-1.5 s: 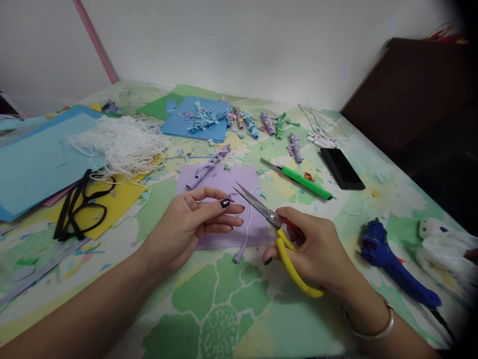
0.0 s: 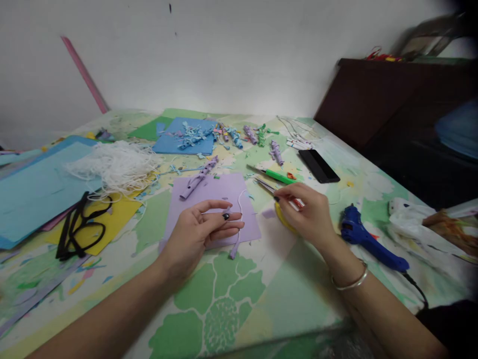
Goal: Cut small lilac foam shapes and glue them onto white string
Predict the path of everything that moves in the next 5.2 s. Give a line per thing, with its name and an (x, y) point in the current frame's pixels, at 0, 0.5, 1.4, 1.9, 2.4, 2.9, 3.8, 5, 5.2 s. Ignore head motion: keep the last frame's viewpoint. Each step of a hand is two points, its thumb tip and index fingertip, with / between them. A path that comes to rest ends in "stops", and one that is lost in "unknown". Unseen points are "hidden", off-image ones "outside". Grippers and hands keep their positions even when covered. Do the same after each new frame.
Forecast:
scissors with yellow and red handles: (279, 196) (294, 204) (281, 198) (281, 200) (276, 197) (261, 226) (259, 232) stops
tiny lilac foam piece: (228, 212) (242, 226) (237, 219) (236, 220) (236, 222) (229, 213) (223, 210) hidden hidden
left hand: (233, 215)/(229, 205) (248, 231)/(246, 219) (242, 218)/(234, 223) (237, 220)/(230, 222) (238, 220)/(233, 215) (233, 213)/(227, 209) (227, 210)/(227, 206) (228, 210)/(228, 208) (226, 212)/(228, 210)
right hand: (282, 197)/(275, 197) (246, 225)/(241, 229) (282, 208)/(282, 200) (288, 211)/(292, 197) (270, 212)/(268, 197) (249, 257)/(265, 233) (251, 256)/(257, 232) (253, 255)/(260, 237) (254, 254)/(259, 236)

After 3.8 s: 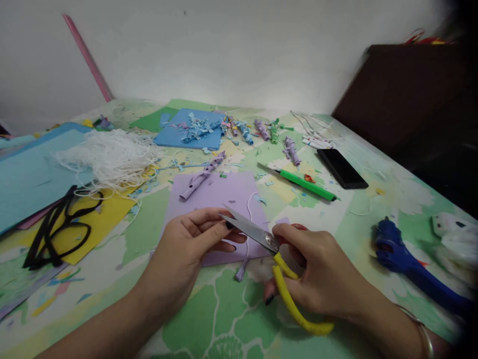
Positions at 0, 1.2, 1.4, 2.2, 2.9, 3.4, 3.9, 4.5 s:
scissors with yellow and red handles: (278, 255) (278, 256) (278, 256) (277, 256) (277, 256) (277, 256) (277, 256) (284, 242)
left hand: (237, 221)/(236, 216) (237, 221)/(237, 219) (234, 224)/(238, 222) (228, 226)/(231, 222) (229, 227)/(230, 221) (227, 227)/(229, 220) (230, 226)/(224, 219) (233, 223)/(224, 216)
right hand: (264, 282)/(272, 249) (266, 279)/(276, 257) (267, 278)/(274, 254) (266, 278)/(273, 255) (262, 284)/(276, 257) (262, 283)/(276, 258) (262, 278)/(275, 254) (267, 260)/(285, 244)

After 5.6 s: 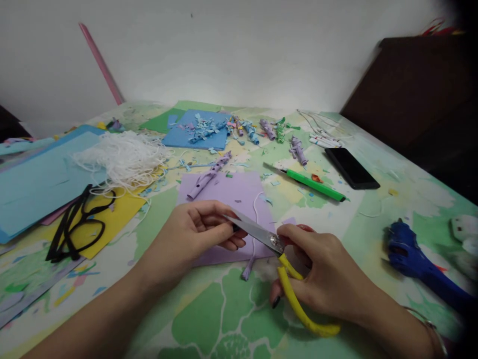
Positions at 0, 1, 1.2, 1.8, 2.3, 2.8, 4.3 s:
left hand: (240, 226)/(240, 224) (239, 231)/(243, 229) (238, 231)/(242, 230) (237, 230)/(235, 227) (234, 229)/(230, 225) (233, 228)/(231, 224) (228, 227)/(230, 215)
right hand: (265, 287)/(278, 249) (269, 279)/(278, 252) (270, 279)/(279, 254) (276, 271)/(281, 255) (275, 274)/(282, 256) stops

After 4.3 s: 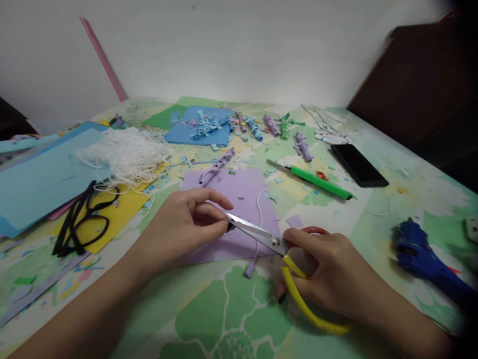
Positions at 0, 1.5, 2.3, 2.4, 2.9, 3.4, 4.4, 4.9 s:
scissors with yellow and red handles: (287, 255) (319, 200) (325, 208) (353, 227) stops
tiny lilac foam piece: hidden hidden (233, 215) (244, 226) (257, 239) (262, 240) (235, 231) (240, 232)
left hand: (231, 224)/(233, 212) (184, 197)/(188, 198) (234, 216)/(236, 210) (245, 229)/(249, 220) (267, 251)/(263, 236) (278, 259)/(269, 236) (242, 239)/(237, 217) (246, 246)/(243, 218)
right hand: (280, 273)/(284, 255) (320, 211)/(322, 197) (325, 208)/(318, 198) (301, 224)/(291, 216) (264, 247)/(262, 240) (264, 246)/(267, 239) (239, 241)/(232, 227) (247, 238)/(233, 231)

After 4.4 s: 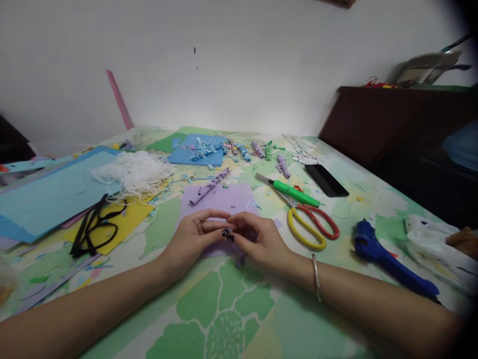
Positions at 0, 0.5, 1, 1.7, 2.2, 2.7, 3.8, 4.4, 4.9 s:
white string with lilac foam tip: (241, 258) (241, 258) (241, 258) (250, 255) (260, 240) (259, 240) (247, 228) (266, 199) (275, 197)
left hand: (233, 232)/(229, 218) (236, 238)/(234, 219) (208, 203)/(203, 196) (204, 204)/(204, 200) (175, 204)/(174, 204) (225, 223)/(227, 215) (217, 235)/(217, 222) (213, 233)/(209, 225) (208, 235)/(203, 232)
right hand: (231, 237)/(225, 226) (237, 234)/(226, 229) (244, 243)/(239, 241) (251, 263)/(253, 248) (265, 215)/(254, 218) (266, 209)/(263, 210) (260, 196)/(262, 198) (286, 191)/(278, 187) (291, 188)/(282, 182)

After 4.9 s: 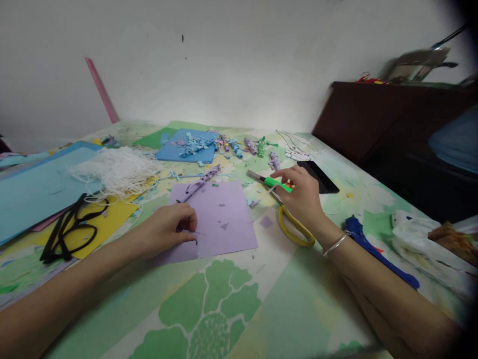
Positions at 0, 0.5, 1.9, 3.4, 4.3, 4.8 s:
white string with lilac foam tip: (265, 194) (261, 209) stops
small lilac foam square: (202, 228) (202, 214) (222, 215) (222, 218) (223, 234) (223, 224)
left hand: (196, 235)/(191, 232) (202, 205)/(190, 210) (221, 222)/(217, 226) (225, 218)/(199, 220) (222, 235)/(231, 238) (230, 233)/(222, 231)
right hand: (282, 186)/(272, 179) (265, 190)/(256, 187) (227, 222)/(233, 223) (226, 216)/(242, 221) (234, 234)/(228, 236) (252, 210)/(246, 200)

